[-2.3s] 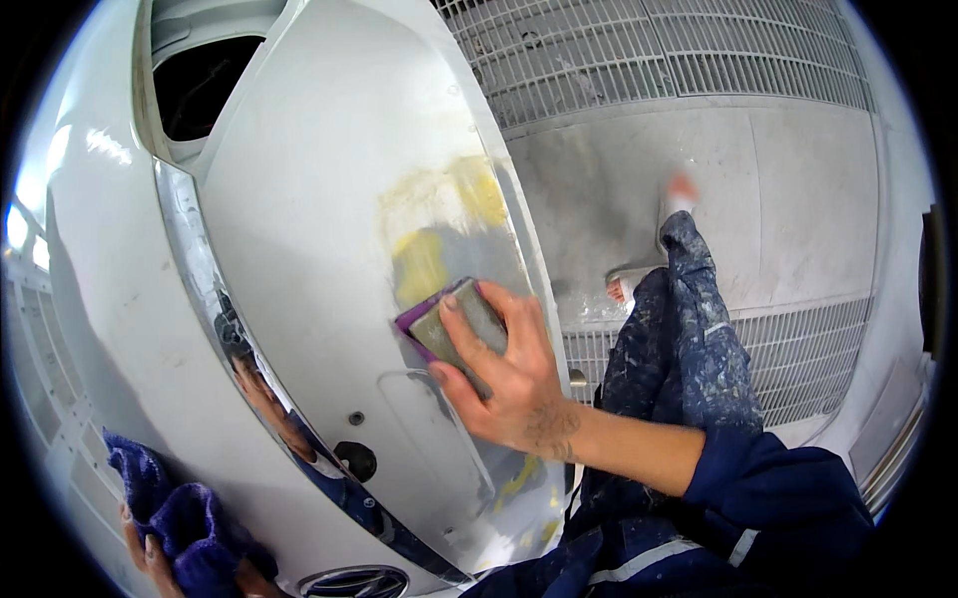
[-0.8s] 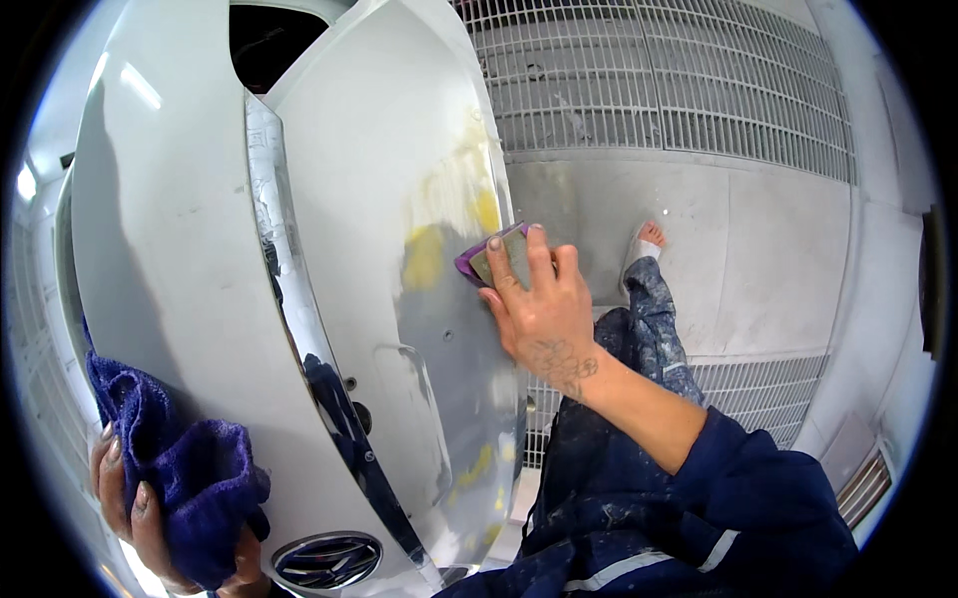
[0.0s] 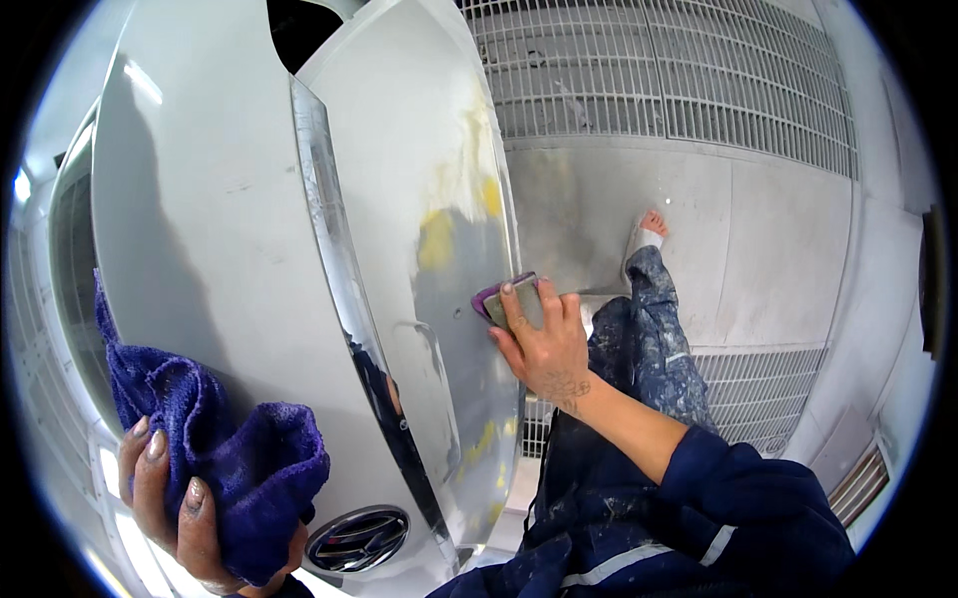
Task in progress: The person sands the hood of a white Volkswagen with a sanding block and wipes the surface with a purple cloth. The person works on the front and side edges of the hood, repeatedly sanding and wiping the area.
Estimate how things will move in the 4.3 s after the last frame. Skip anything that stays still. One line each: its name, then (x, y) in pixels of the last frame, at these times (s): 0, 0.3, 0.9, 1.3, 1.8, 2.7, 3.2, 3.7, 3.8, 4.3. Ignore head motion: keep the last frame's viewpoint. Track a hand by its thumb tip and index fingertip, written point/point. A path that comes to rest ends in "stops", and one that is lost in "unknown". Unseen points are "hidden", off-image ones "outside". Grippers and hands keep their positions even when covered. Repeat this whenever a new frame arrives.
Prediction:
sanding block with purple sandpaper: (510, 303) (489, 207) (494, 178) (445, 151) (417, 220) (439, 127) (434, 382) (438, 393) (432, 384) (442, 391)
purple cloth: (222, 451) (228, 443) (225, 430) (205, 446) (223, 414) (204, 402) (193, 415) (202, 426) (197, 430) (212, 446)
left hand: (275, 475)/(191, 457) (271, 486)/(179, 469) (270, 475)/(183, 461) (230, 469)/(148, 454) (260, 461)/(174, 431) (221, 435)/(152, 399) (227, 452)/(132, 415) (231, 467)/(145, 435) (230, 475)/(133, 437) (246, 486)/(155, 464)
right hand: (507, 302)/(518, 257) (468, 224)/(485, 183) (469, 204)/(488, 162) (421, 159)/(444, 115) (393, 207)/(421, 158) (424, 109)/(459, 80) (418, 393)/(444, 335) (422, 404)/(442, 343) (418, 393)/(440, 333) (428, 411)/(447, 352)

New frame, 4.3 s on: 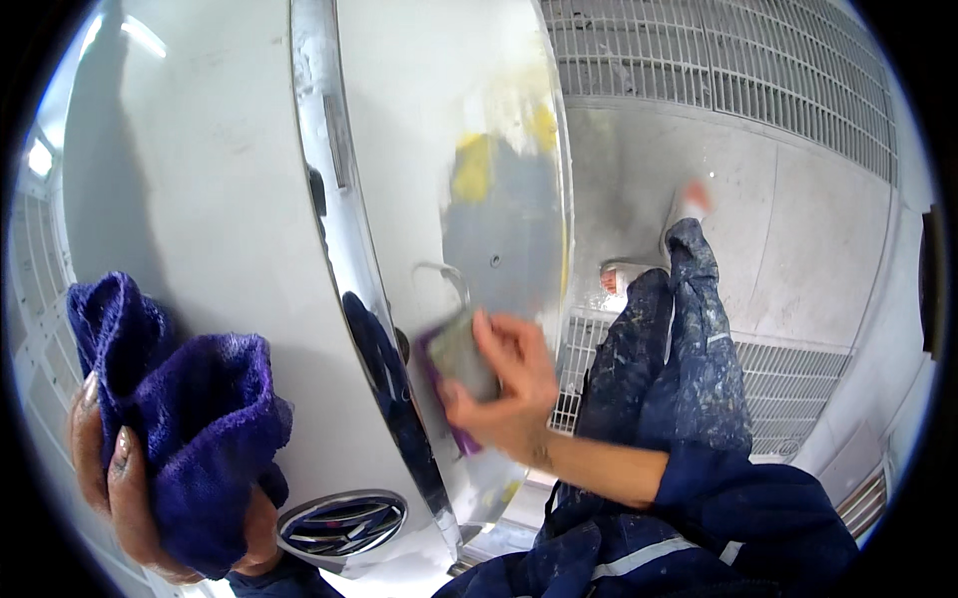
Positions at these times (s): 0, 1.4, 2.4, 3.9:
sanding block with purple sandpaper: (461, 362) (451, 315) (504, 301) (503, 290)
purple cloth: (183, 422) (179, 422) (223, 415) (216, 422)
left hand: (225, 469)/(114, 440) (219, 454)/(107, 419) (269, 518)/(210, 491) (261, 525)/(170, 458)
right hand: (444, 384)/(467, 317) (452, 347)/(457, 263) (487, 314)/(499, 253) (478, 304)/(483, 240)

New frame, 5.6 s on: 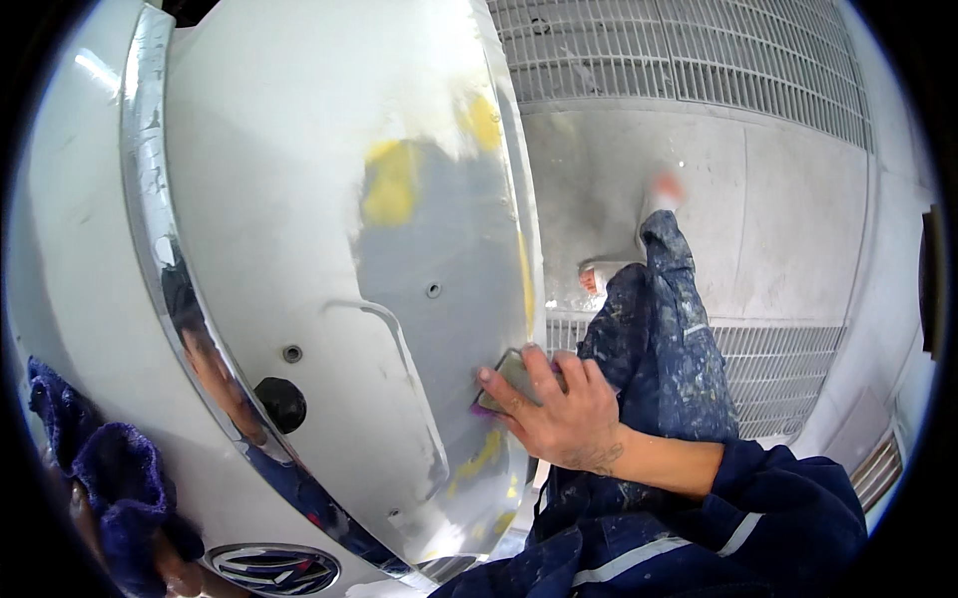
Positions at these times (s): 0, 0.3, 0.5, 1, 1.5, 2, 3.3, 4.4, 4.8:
sanding block with purple sandpaper: (512, 381) (472, 141) (428, 222) (370, 230) (337, 136) (348, 242) (500, 224) (493, 201) (486, 152)
purple cloth: (114, 481) (121, 476) (126, 472) (136, 520) (149, 532) (116, 532) (183, 423) (255, 372) (253, 367)
right hand: (505, 410)/(485, 368) (457, 191)/(460, 113) (414, 274)/(428, 187) (351, 269)/(405, 163) (289, 161)/(381, 66) (297, 229)/(387, 122) (479, 223)/(484, 168) (477, 184)/(492, 141) (469, 135)/(494, 91)

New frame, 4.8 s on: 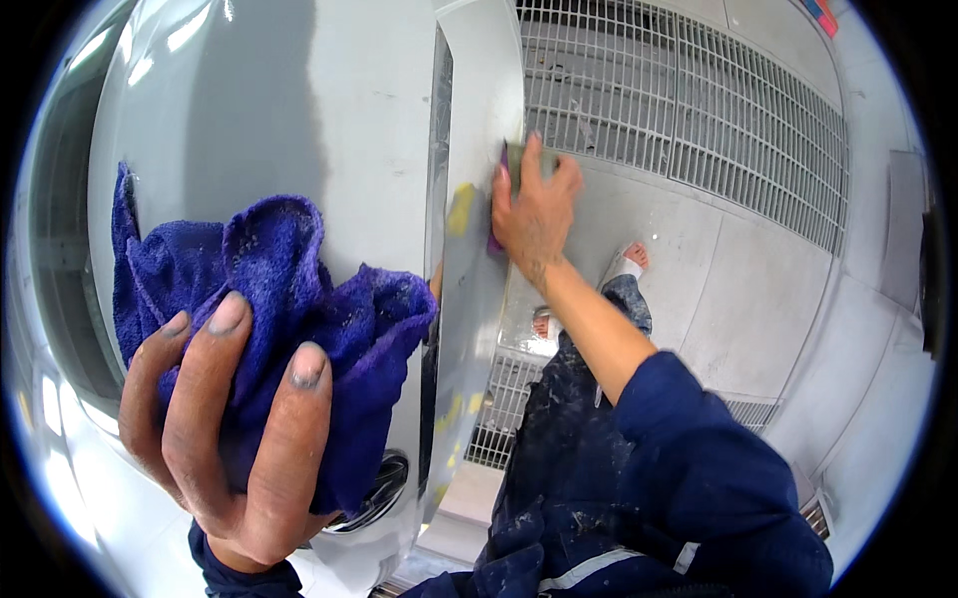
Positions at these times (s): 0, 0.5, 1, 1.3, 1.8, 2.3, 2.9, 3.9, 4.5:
sanding block with purple sandpaper: (518, 176) (532, 157) (533, 163) (548, 109) (513, 237) (529, 181) (519, 223) (543, 114) (522, 211)
purple cloth: (272, 329) (286, 320) (279, 331) (288, 312) (277, 325) (280, 322) (277, 327) (284, 312) (274, 314)
left hand: (305, 419)/(291, 351) (328, 404)/(312, 340) (328, 404)/(327, 345) (325, 398)/(326, 335) (341, 388)/(330, 329) (350, 383)/(341, 327) (326, 389)/(321, 333) (313, 389)/(324, 315) (309, 393)/(319, 322)
right hand: (507, 156)/(545, 123) (509, 168)/(536, 132) (516, 147)/(548, 115) (524, 115)/(556, 85) (504, 217)/(526, 179) (518, 184)/(532, 147) (506, 204)/(522, 170) (521, 117)/(563, 93) (511, 209)/(530, 169)

